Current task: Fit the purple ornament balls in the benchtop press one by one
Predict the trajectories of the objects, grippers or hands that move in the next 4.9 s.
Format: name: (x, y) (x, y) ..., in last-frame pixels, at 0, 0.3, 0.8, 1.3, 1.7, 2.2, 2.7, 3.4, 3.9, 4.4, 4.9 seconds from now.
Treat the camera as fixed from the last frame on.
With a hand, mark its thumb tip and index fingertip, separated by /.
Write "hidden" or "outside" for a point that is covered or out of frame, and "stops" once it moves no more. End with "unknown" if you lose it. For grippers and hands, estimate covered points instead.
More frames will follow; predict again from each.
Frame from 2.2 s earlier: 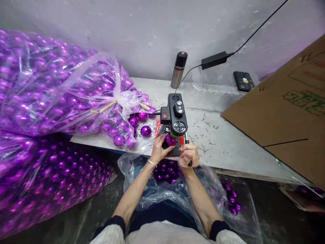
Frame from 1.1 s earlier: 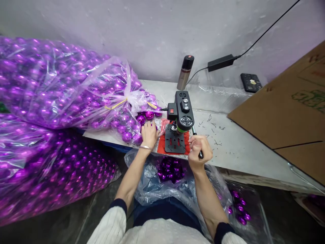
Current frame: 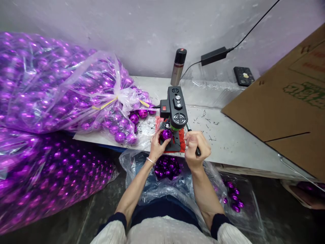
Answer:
black press lever handle: (198, 151) (197, 152) (191, 155) (190, 155) (193, 155) (195, 151) (194, 151) (200, 146) (198, 149) (191, 155) (190, 155)
shiny purple ornament ball: (143, 113) (143, 113) (143, 113) (143, 113) (143, 113) (143, 113) (143, 112) (162, 132) (171, 136) stops
left hand: (170, 139)/(164, 131) (175, 142)/(169, 130) (174, 142)/(169, 131) (175, 142)/(169, 131) (174, 142)/(169, 130) (177, 174)/(180, 164) (147, 113)/(141, 110) (166, 134)/(159, 128) (174, 141)/(167, 131) stops
right hand: (190, 137)/(184, 145) (190, 138)/(184, 145) (186, 146)/(181, 150) (187, 149)/(181, 150) (189, 143)/(182, 148) (189, 139)/(183, 146) (188, 139)/(183, 147) (191, 131)/(186, 142) (190, 135)/(183, 141) (186, 145)/(181, 149) (186, 149)/(180, 150)

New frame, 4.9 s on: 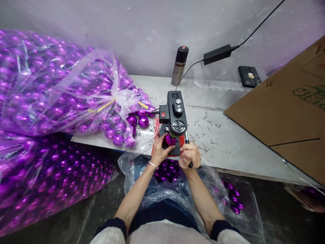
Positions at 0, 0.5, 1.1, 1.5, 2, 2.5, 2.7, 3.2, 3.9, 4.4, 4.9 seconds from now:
black press lever handle: (190, 162) (194, 162) (196, 160) (196, 160) (198, 159) (197, 161) (198, 161) (191, 163) (187, 162) (196, 161) (193, 160)
shiny purple ornament ball: (144, 122) (144, 122) (144, 122) (146, 121) (164, 138) (169, 141) (170, 141) (170, 140) (170, 139) (170, 158) hidden
left hand: (174, 145)/(168, 134) (175, 144)/(168, 133) (165, 154)/(167, 144) (151, 124)/(148, 115) (169, 139)/(163, 131) (173, 145)/(167, 132) (175, 146)/(170, 133) unknown
right hand: (186, 155)/(180, 156) (189, 148)/(182, 153) (189, 145)/(183, 154) (189, 145)/(184, 154) (190, 144)/(184, 152) (189, 145)/(183, 153) (189, 146)/(183, 152) (187, 152)/(181, 155) (185, 156)/(179, 157) (189, 147)/(184, 154) (187, 148)/(183, 156)

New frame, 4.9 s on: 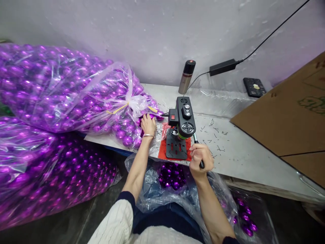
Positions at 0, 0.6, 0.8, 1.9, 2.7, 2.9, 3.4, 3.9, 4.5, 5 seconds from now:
black press lever handle: (201, 163) (203, 162) (208, 159) (199, 165) (198, 164) (207, 160) (202, 162) (200, 162) (208, 158) (206, 160)
shiny purple ornament ball: (151, 118) (161, 130) (166, 138) (179, 143) (178, 142) (177, 144) hidden hidden hidden hidden
shiny purple ornament ball: (160, 116) (160, 116) (160, 116) (160, 116) (160, 116) (160, 116) (160, 116) (160, 116) (172, 139) (177, 142)
left hand: (154, 118)/(150, 115) (159, 128)/(158, 127) (167, 137)/(163, 132) (182, 150)/(176, 137) (182, 149)/(176, 138) (181, 152)/(175, 139) (166, 145)/(168, 134) (165, 118)/(162, 115) (175, 143)/(169, 136) (182, 148)/(175, 137)
right hand: (195, 150)/(190, 158) (196, 148)/(191, 156) (200, 144)/(194, 152) (194, 154)/(188, 158) (195, 156)/(188, 159) (198, 147)/(191, 153) (196, 149)/(190, 157) (194, 150)/(189, 157) (201, 143)/(193, 151) (198, 146)/(193, 152)

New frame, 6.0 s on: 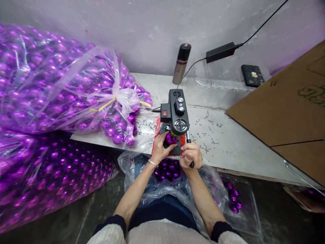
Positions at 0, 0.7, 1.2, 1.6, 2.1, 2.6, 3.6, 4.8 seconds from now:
black press lever handle: (191, 163) (202, 157) (197, 160) (196, 160) (202, 158) (201, 159) (192, 162) (197, 160)
shiny purple ornament ball: (172, 139) (170, 149) hidden hidden hidden hidden hidden hidden
shiny purple ornament ball: hidden hidden hidden (140, 109) (155, 135) (168, 136) (172, 139) (175, 182)
left hand: (176, 144)/(169, 132) (174, 155)/(170, 141) (150, 126)/(150, 119) (143, 112)/(139, 103) (157, 134)/(154, 130) (171, 141)/(164, 132) (174, 144)/(169, 134) (171, 165)/(169, 147)
right hand: (188, 155)/(182, 155) (195, 141)/(187, 149) (190, 146)/(184, 154) (190, 146)/(185, 154) (194, 142)/(187, 151) (194, 143)/(187, 151) (189, 154)/(182, 156) (191, 147)/(184, 155)

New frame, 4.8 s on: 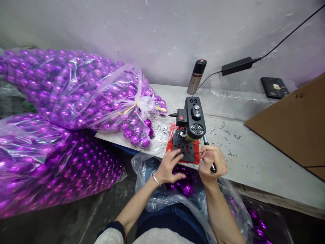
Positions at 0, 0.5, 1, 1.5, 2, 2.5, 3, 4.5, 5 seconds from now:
black press lever handle: (213, 166) (212, 166) (217, 165) (215, 166) (221, 162) (221, 163) (221, 163) (208, 168) (206, 169)
shiny purple ornament ball: (147, 124) (151, 122) (162, 136) (166, 139) (165, 143) (167, 145) (168, 140) (186, 145) (186, 145)
left hand: (184, 172)/(182, 153) (154, 126)/(151, 117) (161, 135)/(161, 128) (162, 136)/(164, 133) (158, 135)/(170, 137) (160, 136)/(171, 139) (163, 137)/(165, 135) (188, 152)/(183, 140) (188, 152)/(184, 141)
right hand: (206, 152)/(199, 160) (205, 153)/(199, 161) (209, 149)/(201, 158) (208, 150)/(202, 158) (211, 144)/(204, 155) (211, 144)/(204, 155) (212, 146)/(204, 156) (203, 158)/(196, 161) (202, 161)/(195, 162)

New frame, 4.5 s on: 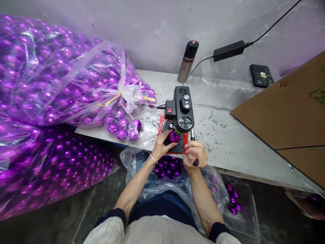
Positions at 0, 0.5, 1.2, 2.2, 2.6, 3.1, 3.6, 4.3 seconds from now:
black press lever handle: (195, 160) (194, 160) (205, 155) (202, 157) (201, 158) (201, 158) (197, 160) (193, 160)
shiny purple ornament ball: (175, 137) (175, 137) (175, 156) hidden hidden hidden hidden hidden
shiny purple ornament ball: (137, 125) (137, 125) (137, 125) (152, 121) (163, 131) (173, 135) stops
left hand: (178, 143)/(173, 132) (178, 143)/(173, 132) (176, 166)/(170, 141) (151, 115)/(151, 115) (162, 129)/(160, 127) (176, 141)/(170, 131) (178, 143)/(173, 130) (179, 143)/(173, 131)
right hand: (191, 150)/(185, 153) (190, 153)/(184, 153) (201, 138)/(192, 150) (197, 143)/(189, 152) (196, 143)/(188, 151) (195, 144)/(187, 151) (191, 149)/(185, 152) (190, 153)/(183, 153)

